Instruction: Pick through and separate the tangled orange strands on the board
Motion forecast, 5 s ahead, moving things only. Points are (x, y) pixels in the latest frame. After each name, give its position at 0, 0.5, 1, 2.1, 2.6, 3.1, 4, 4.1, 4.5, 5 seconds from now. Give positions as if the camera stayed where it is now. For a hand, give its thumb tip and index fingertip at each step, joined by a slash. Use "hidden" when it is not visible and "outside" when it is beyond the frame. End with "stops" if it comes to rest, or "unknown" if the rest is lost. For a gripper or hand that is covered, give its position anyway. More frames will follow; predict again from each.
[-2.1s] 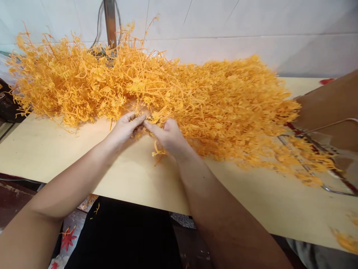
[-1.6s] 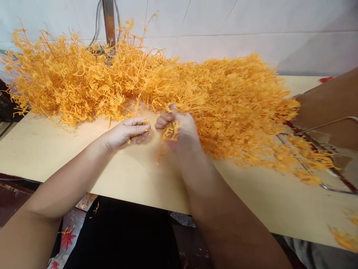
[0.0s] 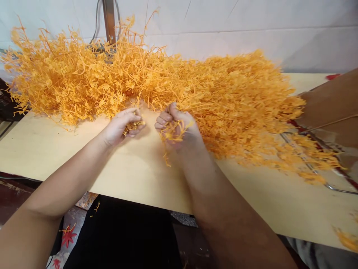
tangled orange plastic sprig: (173, 132) (165, 129) (169, 130) (170, 125) (163, 128) (157, 131) (174, 130) (160, 129) (156, 131) (153, 134)
small clump of orange bits: (132, 127) (138, 131) (137, 136) (131, 129) (134, 128) (139, 125) (130, 120) (129, 123) (130, 113) (130, 119)
left hand: (144, 121)/(138, 121) (147, 125)/(148, 124) (154, 132)/(150, 136) (141, 124)/(142, 125) (149, 123)/(150, 119) (155, 129)/(150, 121) (143, 118)/(141, 118) (139, 115)/(140, 116) (149, 117)/(139, 110) (144, 120)/(144, 119)
right hand: (170, 95)/(172, 115) (162, 100)/(161, 111) (166, 99)/(167, 112) (181, 94)/(155, 103) (161, 102)/(142, 108) unknown

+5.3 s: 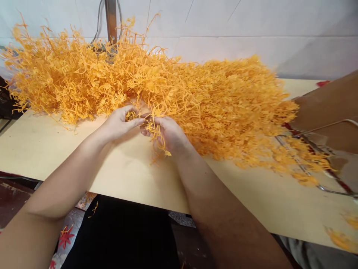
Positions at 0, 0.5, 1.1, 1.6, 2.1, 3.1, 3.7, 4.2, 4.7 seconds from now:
tangled orange plastic sprig: (155, 131) (160, 133) (159, 134) (151, 132) (150, 133) (154, 134) (170, 136) (173, 129) (163, 127)
small clump of orange bits: (131, 116) (136, 127) (134, 117) (131, 114) (133, 114) (138, 120) (138, 128) (134, 124) (134, 122)
left hand: (145, 120)/(142, 117) (152, 134)/(149, 135) (150, 119)/(144, 119) (146, 116)/(143, 114) (148, 116)/(142, 111) (154, 125)/(149, 120) (157, 124)/(145, 128) (145, 115)/(140, 116) (147, 112)/(145, 106)
right hand: (148, 118)/(145, 118) (156, 104)/(153, 122) (149, 112)/(144, 128) (146, 113)/(139, 128) (142, 122)/(138, 129) (148, 114)/(148, 117) (156, 102)/(157, 113) (168, 100)/(160, 106) (169, 96)/(154, 105)

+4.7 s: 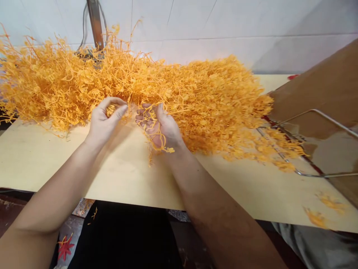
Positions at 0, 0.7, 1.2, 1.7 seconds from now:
tangled orange plastic sprig: (153, 129) (150, 134) stops
small clump of orange bits: (125, 126) (125, 122) (129, 123) (132, 123)
left hand: (137, 116)/(134, 110) (142, 124)/(141, 121) (146, 128)/(143, 120) (142, 129)/(148, 115)
right hand: (156, 99)/(143, 108) (145, 108)/(136, 114) (142, 111)/(132, 111) (144, 110)/(142, 115)

